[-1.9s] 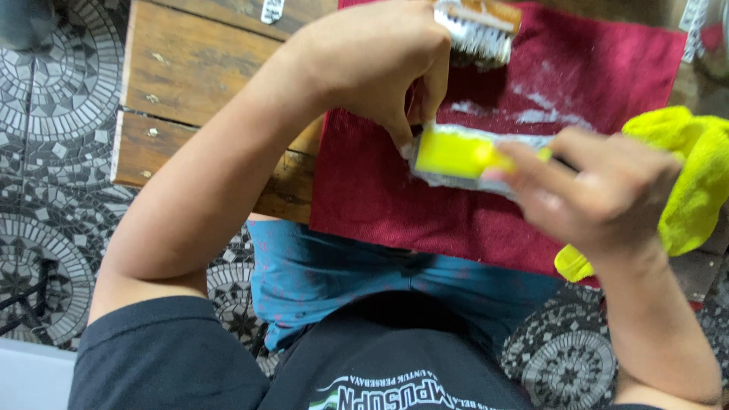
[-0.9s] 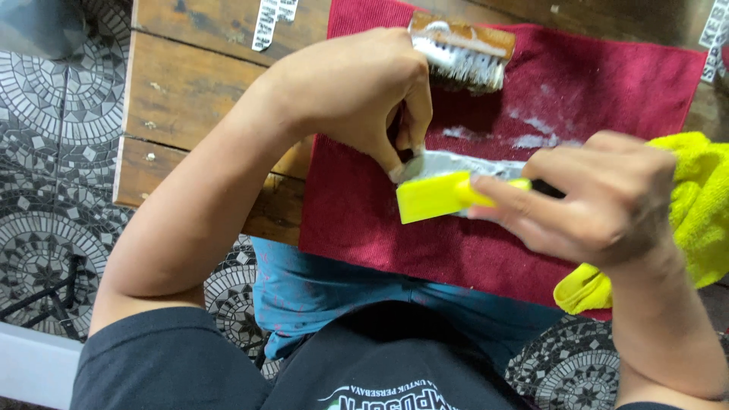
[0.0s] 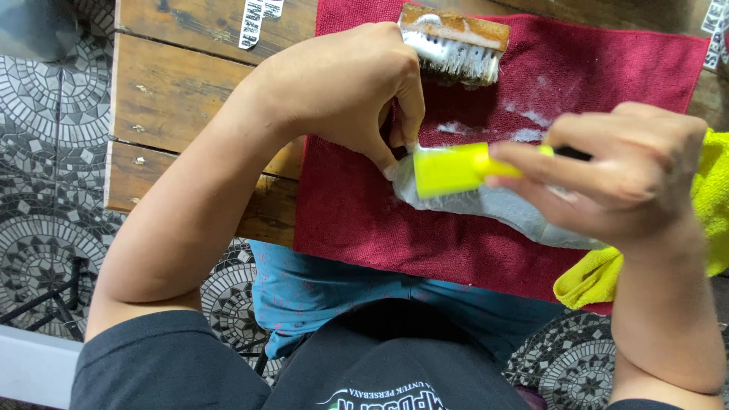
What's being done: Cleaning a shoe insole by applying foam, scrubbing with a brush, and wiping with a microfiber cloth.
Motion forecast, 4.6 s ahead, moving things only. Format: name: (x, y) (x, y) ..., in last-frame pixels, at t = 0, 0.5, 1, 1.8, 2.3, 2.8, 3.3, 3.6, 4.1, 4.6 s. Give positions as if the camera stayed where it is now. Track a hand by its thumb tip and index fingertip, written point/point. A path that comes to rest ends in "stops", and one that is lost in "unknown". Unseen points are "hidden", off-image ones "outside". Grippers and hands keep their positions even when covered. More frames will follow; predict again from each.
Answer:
yellow-handled wire brush: (487, 163) (492, 165) (491, 185) (552, 195) (495, 179) (582, 191) (487, 178) (547, 197) (576, 181) (555, 181)
left hand: (386, 164)/(403, 151) (388, 159)/(400, 153) (389, 164)/(401, 152) (391, 169)/(408, 154) (396, 175)/(412, 156) (392, 179)/(413, 155) (396, 178)/(417, 153) (394, 178)/(410, 154) (391, 168)/(415, 154) (395, 170)/(418, 153)
right hand: (482, 176)/(496, 151) (490, 168)/(499, 156) (498, 196)/(502, 182) (553, 209)/(546, 189) (497, 184)/(497, 182) (584, 220)/(568, 177) (481, 193)/(483, 177) (544, 212)/(537, 190) (563, 197)/(564, 168) (541, 196)/(543, 176)

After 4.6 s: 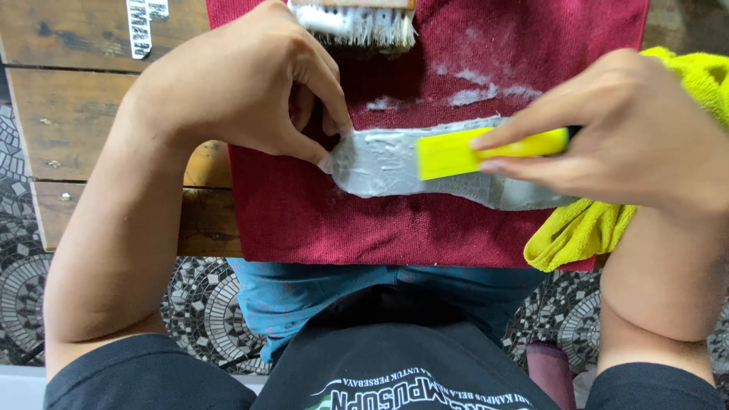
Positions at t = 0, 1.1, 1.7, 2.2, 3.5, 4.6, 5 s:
yellow-handled wire brush: (494, 146) (477, 146) (474, 91) (448, 141) (404, 150) (575, 43) (550, 58)
left hand: (325, 161)/(345, 139) (328, 171)/(348, 146) (328, 173)/(342, 145) (323, 162)/(342, 142) (324, 172)/(344, 141) (374, 166)/(335, 138) (381, 181)/(341, 137)
right hand: (484, 164)/(482, 142) (467, 161)/(464, 147) (454, 89)/(466, 86) (439, 142)/(431, 135) (387, 166)/(391, 158) (626, 58)/(545, 33) (601, 62)/(530, 44)

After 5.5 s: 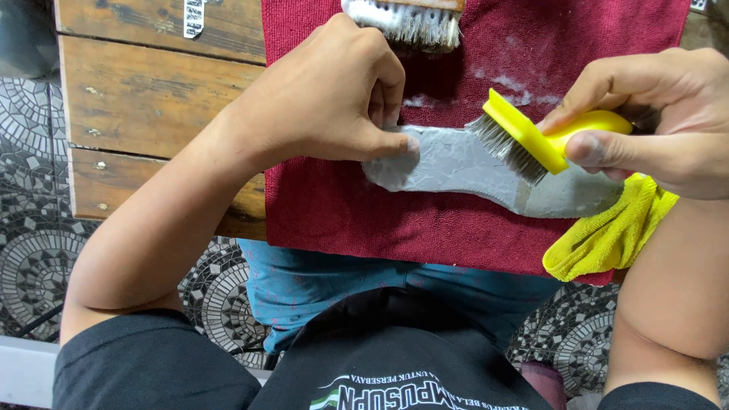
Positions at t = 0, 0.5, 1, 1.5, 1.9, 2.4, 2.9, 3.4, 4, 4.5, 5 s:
yellow-handled wire brush: (558, 134) (554, 130) (548, 131) (547, 126) (535, 139) stops
left hand: (399, 139)/(376, 129) (390, 168)/(375, 127) (396, 141)/(377, 127) (398, 148)/(375, 125) (380, 192)/(378, 126) (413, 157)/(375, 123) (390, 190)/(378, 124) (412, 165)/(373, 124) (380, 187)/(372, 126) (404, 120)/(376, 118) (396, 178)/(371, 122)
right hand: (560, 146)/(543, 129) (559, 139)/(546, 118) (552, 143)/(540, 118) (546, 136)/(536, 115) (523, 160)/(517, 124) (521, 163)/(515, 128) (520, 158)/(517, 124) (520, 162)/(518, 124) (517, 162)/(515, 124) stops

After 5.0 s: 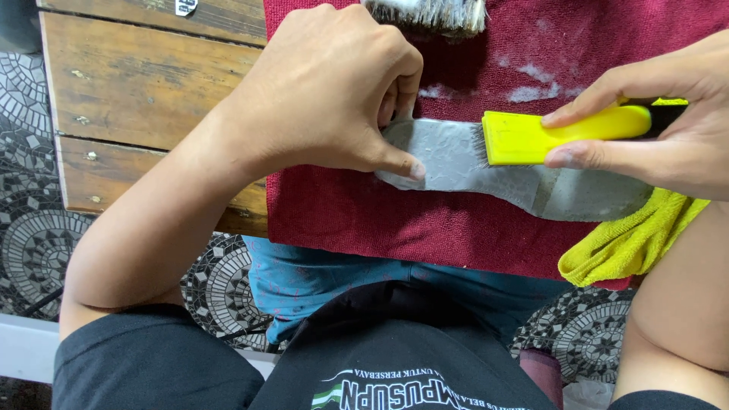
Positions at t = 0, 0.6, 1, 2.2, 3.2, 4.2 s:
yellow-handled wire brush: (564, 132) (565, 128) (562, 125) (501, 109) (480, 110) (493, 108)
left hand: (409, 174)/(384, 113) (423, 160)/(385, 117) (416, 98)/(389, 102) (389, 182)/(392, 114) stops
right hand: (542, 155)/(546, 115) (541, 153)/(546, 112) (538, 149)/(546, 108) (480, 117)/(510, 102) (450, 109)/(486, 105) (458, 126)/(496, 101)

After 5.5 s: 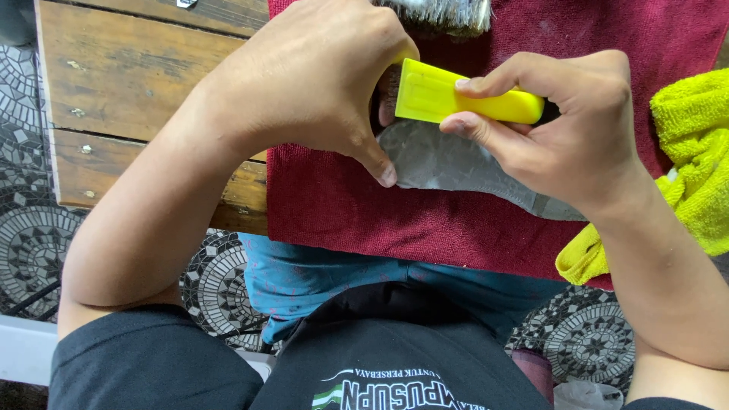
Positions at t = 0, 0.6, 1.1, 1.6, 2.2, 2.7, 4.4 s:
yellow-handled wire brush: (473, 99) (474, 96) (470, 99) (472, 95) (476, 100) (474, 98) (614, 54)
left hand: (388, 187)/(369, 111) (387, 186)/(368, 111) (389, 187)/(369, 114) (387, 187)/(370, 113) (389, 188)/(373, 116) (387, 187)/(370, 113) (434, 129)/(413, 114)
right hand: (440, 118)/(471, 94) (440, 113)/(476, 91) (439, 118)/(474, 96) (439, 112)/(474, 89) (440, 124)/(475, 97) (438, 123)/(474, 96) (582, 72)/(628, 50)

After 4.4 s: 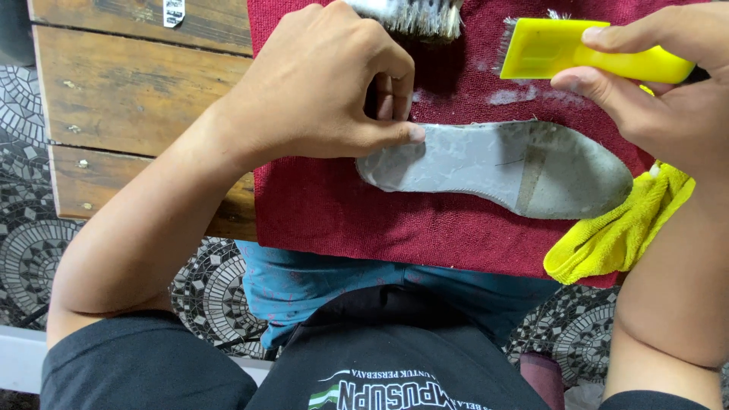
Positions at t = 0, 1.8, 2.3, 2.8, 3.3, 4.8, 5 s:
yellow-handled wire brush: (592, 52) (590, 4) (610, 6) stops
wooden bristle brush: (404, 15) (404, 15) outside outside (457, 133) (501, 163) (486, 165)
left hand: (412, 131)/(390, 116) (375, 207)/(394, 115) (379, 189)/(397, 120) (377, 189)/(387, 124) (368, 181)/(396, 104) stops
right hand: (559, 71)/(602, 48) (517, 39)/outside (408, 41)/outside (681, 46)/outside (450, 142)/(433, 118) (489, 155)/(469, 148) (477, 161)/(454, 150)

